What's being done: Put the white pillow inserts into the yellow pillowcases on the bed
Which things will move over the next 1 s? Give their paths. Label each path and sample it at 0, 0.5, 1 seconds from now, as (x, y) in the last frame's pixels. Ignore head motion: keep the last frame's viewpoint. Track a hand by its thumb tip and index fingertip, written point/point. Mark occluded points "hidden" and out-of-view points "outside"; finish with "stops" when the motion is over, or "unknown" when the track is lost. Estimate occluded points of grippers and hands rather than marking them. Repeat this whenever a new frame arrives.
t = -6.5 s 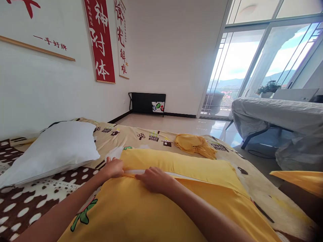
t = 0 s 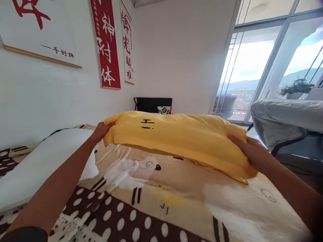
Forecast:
stuffed yellow pillow with bunny print: (177, 138) (141, 139) (141, 139)
right hand: (238, 141)/(238, 144) (187, 157)/(186, 148) (207, 158)/(207, 163)

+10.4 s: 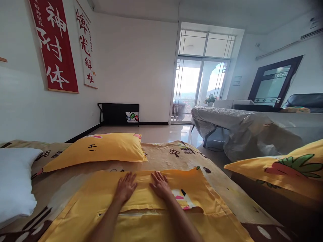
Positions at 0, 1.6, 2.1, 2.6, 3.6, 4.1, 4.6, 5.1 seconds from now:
yellow zippered pillowcase: (144, 208) outside stops
white pillow insert: (15, 183) hidden hidden (199, 197) (190, 206) (209, 217) (191, 198) (161, 197)

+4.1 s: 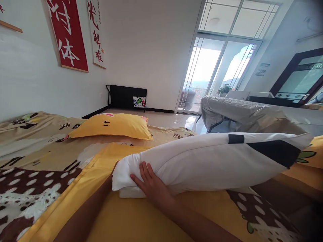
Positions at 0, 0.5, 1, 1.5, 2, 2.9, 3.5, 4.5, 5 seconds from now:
yellow zippered pillowcase: (139, 215) (139, 215) (139, 215) (139, 215) (139, 215) (139, 198) (136, 197) (119, 190) (138, 193)
white pillow insert: (204, 165) (192, 156) (173, 151) (177, 163) (178, 160) (194, 147) (195, 160) (208, 173) (207, 166)
right hand: (139, 187)/(130, 174) (138, 168)/(134, 162) (151, 143)/(152, 142) (141, 165)/(138, 159) (144, 173)/(138, 154) (162, 133)/(163, 130) (153, 150)/(151, 147) (153, 172)/(148, 166) (143, 152)/(146, 150)

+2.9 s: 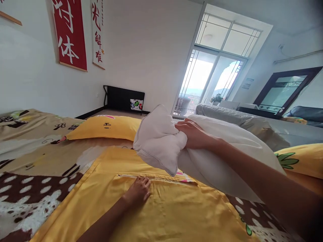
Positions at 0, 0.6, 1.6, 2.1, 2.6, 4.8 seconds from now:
yellow zippered pillowcase: (146, 205) (142, 203) (126, 196) (146, 199) (143, 211) (161, 208)
white pillow insert: (207, 155) (204, 166) (212, 179) (210, 172) (207, 185) (214, 191)
left hand: (151, 194)/(154, 186) (148, 193)/(151, 193) (143, 151)/(141, 154) (121, 173)/(127, 166) (121, 166)/(123, 165) (171, 178)/(166, 184)
right hand: (175, 140)/(175, 137) (162, 156)/(159, 153) (159, 178)/(153, 171) (147, 157)/(150, 155) (147, 167)/(144, 162) (149, 194)/(143, 194)

